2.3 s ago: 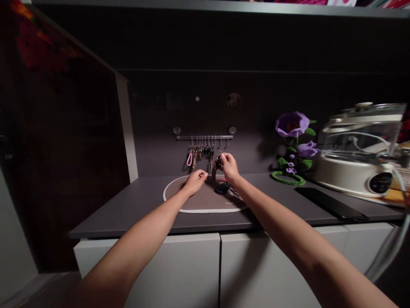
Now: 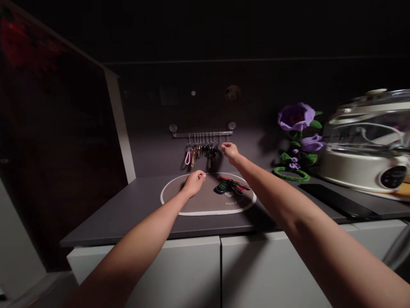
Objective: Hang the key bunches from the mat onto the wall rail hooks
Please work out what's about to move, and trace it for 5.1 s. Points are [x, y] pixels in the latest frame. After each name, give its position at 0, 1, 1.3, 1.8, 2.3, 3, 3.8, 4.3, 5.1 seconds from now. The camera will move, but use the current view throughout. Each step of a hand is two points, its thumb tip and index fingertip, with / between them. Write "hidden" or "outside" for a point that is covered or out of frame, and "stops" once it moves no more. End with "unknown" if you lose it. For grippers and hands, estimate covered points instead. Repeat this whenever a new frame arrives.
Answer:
key bunch with black and green fob: [222, 187] [222, 187] [229, 186] [223, 181] [219, 177] [219, 175] [229, 175] [230, 168] [223, 151]
left hand: [205, 175]/[206, 178] [230, 185]/[225, 186] [230, 190]/[223, 190] [224, 179]/[221, 177] [221, 171]/[220, 169] [219, 168]/[220, 165] [229, 177]/[224, 170] [222, 168]/[221, 169] [216, 170]/[219, 173]
right hand: [221, 145]/[221, 146] [236, 171]/[233, 170] [234, 172]/[230, 171] [233, 172]/[229, 171] [230, 172]/[227, 172] [229, 173]/[229, 174] [235, 163]/[235, 166] [232, 152]/[233, 156] [225, 136]/[224, 142]

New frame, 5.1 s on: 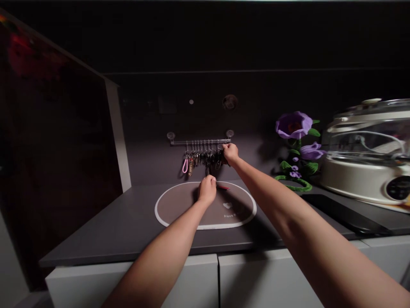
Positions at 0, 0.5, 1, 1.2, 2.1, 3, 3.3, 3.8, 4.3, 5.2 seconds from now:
key bunch with red tag: [222, 187] [222, 187] [222, 187] [222, 187] [216, 189] [214, 187] [216, 184] [226, 173] [232, 157] [229, 158]
left hand: [213, 179]/[217, 182] [212, 178]/[216, 182] [208, 179]/[212, 181] [208, 180]/[210, 180] [212, 189]/[213, 188] [211, 186]/[213, 186] [211, 181]/[214, 181] stops
right hand: [223, 144]/[222, 149] [223, 149]/[222, 153] [224, 152]/[222, 151] [224, 159]/[223, 157] [218, 186]/[216, 185] [215, 184]/[217, 185] [217, 178]/[218, 177] [225, 166]/[224, 168] [229, 149]/[231, 152] [229, 153]/[230, 153]

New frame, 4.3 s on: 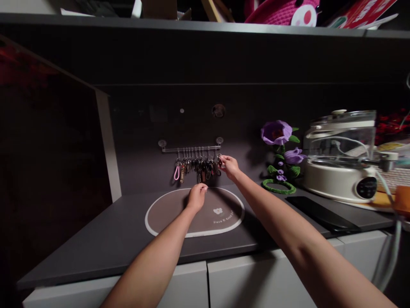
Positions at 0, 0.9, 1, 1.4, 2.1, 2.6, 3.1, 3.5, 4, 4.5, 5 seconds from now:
key bunch with pink loop strap: [177, 172] [177, 172] [177, 172] [177, 172] [177, 172] [177, 172] [179, 167] hidden hidden hidden [168, 199]
key bunch with bronze fob: [182, 172] [182, 172] [182, 172] [182, 172] [182, 172] [182, 172] [185, 173] [188, 173] [192, 157] [183, 184] [166, 211]
small silver key bunch: [188, 166] [188, 166] [188, 166] [188, 166] [188, 166] [188, 166] [188, 166] [191, 166] [189, 171] [187, 178] [176, 198]
key bunch with brown leather fob: [199, 175] [199, 175] [199, 175] [199, 175] [199, 175] [199, 175] [199, 175] [197, 174] [198, 159] [190, 195] [181, 208]
key bunch with black fob: [204, 167] [204, 167] [204, 167] [204, 167] [204, 167] [204, 167] [204, 167] [200, 165] [200, 151] [194, 178] [186, 201]
key bunch with black and green fob: [210, 169] [210, 169] [210, 169] [210, 169] [210, 169] [210, 169] [210, 169] [204, 169] [203, 153] [198, 180] [197, 200]
key bunch with red tag: [220, 163] [219, 164] [219, 164] [216, 165] [216, 165] [216, 165] hidden hidden hidden [205, 174] [215, 196]
left hand: [205, 188]/[208, 189] [204, 187]/[207, 187] [205, 187]/[206, 185] [209, 192]/[196, 166] [186, 221]/[168, 183] [181, 175]/[171, 164] [187, 161]/[186, 164] [190, 158]/[194, 163] [190, 147]/[192, 146] [185, 172]/[188, 171] [177, 198]/[178, 188]
right hand: [218, 156]/[220, 158] [218, 159]/[219, 159] [219, 160]/[220, 160] [214, 179]/[225, 160] [210, 212]/[218, 178] [214, 164]/[220, 159] unknown

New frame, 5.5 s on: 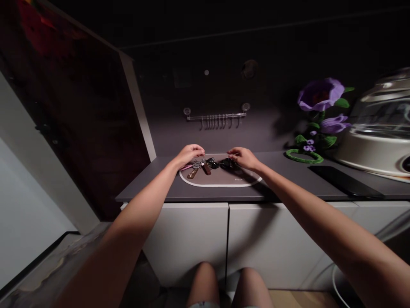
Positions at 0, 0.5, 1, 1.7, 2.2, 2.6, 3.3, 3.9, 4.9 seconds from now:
key bunch with pink loop strap: [187, 167] [187, 167] [187, 167] [187, 167] [187, 167] [187, 165] [187, 162] [192, 161] [192, 157]
left hand: [205, 152]/[204, 151] [197, 149]/[196, 167] [198, 147]/[197, 165] [198, 151]/[198, 152] [197, 164]/[198, 163] [196, 165]/[197, 166] [197, 151]/[195, 153] [194, 145]/[193, 147] [196, 146]/[194, 147]
right hand: [229, 155]/[228, 154] [238, 147]/[240, 168] [236, 147]/[238, 166] [204, 145]/[205, 149] [202, 157]/[201, 158] [202, 158]/[201, 159] [201, 157]/[199, 157] [197, 152]/[197, 151] [200, 146]/[201, 147]

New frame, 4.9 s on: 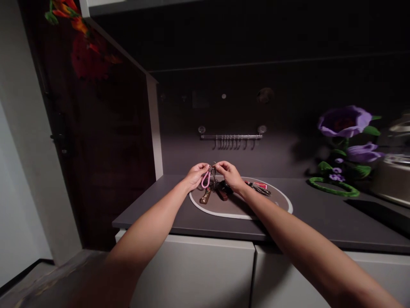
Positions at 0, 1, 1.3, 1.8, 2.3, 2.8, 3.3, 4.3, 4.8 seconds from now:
key bunch with pink loop strap: [208, 178] [209, 150] [209, 150] [210, 155] stops
key bunch with bronze fob: [206, 195] [206, 195] [206, 195] [206, 195] [206, 195] [206, 195] [206, 195] [206, 190] [206, 185]
left hand: [211, 166]/[208, 167] [204, 168]/[206, 173] [204, 168]/[206, 173] [203, 168]/[205, 171] [203, 168]/[205, 172] [205, 171]/[207, 173] [209, 180]/[208, 181] [213, 175]/[210, 178] [210, 167]/[208, 169]
right hand: [216, 166]/[216, 167] [216, 142]/[216, 145] [216, 142]/[216, 145] [216, 146]/[217, 148] [217, 151]/[217, 150] [219, 159]/[220, 154] [217, 179]/[214, 179] [215, 180]/[212, 180] [214, 172]/[211, 171]

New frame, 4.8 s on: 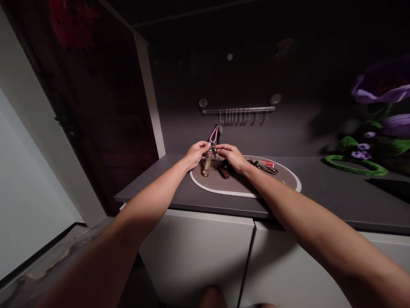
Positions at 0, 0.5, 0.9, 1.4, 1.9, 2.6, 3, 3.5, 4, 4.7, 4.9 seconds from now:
key bunch with bronze fob: [208, 163] [208, 162] [209, 161] [218, 149] [223, 133] [222, 131] [222, 133] stops
left hand: [212, 144]/[210, 146] [214, 144]/[211, 146] [214, 144]/[213, 146] [213, 146]/[214, 152] [213, 149]/[213, 156] [212, 149]/[213, 156] [211, 150]/[213, 156] [210, 150]/[212, 155] [212, 152]/[214, 155] [214, 165]/[217, 163] [213, 164]/[216, 164]
right hand: [217, 150]/[213, 149] [217, 147]/[215, 149] [219, 145]/[218, 146] [226, 134]/[227, 138] [230, 124]/[229, 124] [228, 126]/[227, 124] [229, 126]/[227, 127] [232, 129]/[229, 126] [226, 138]/[224, 138] [221, 158]/[218, 158] [221, 159]/[218, 158]

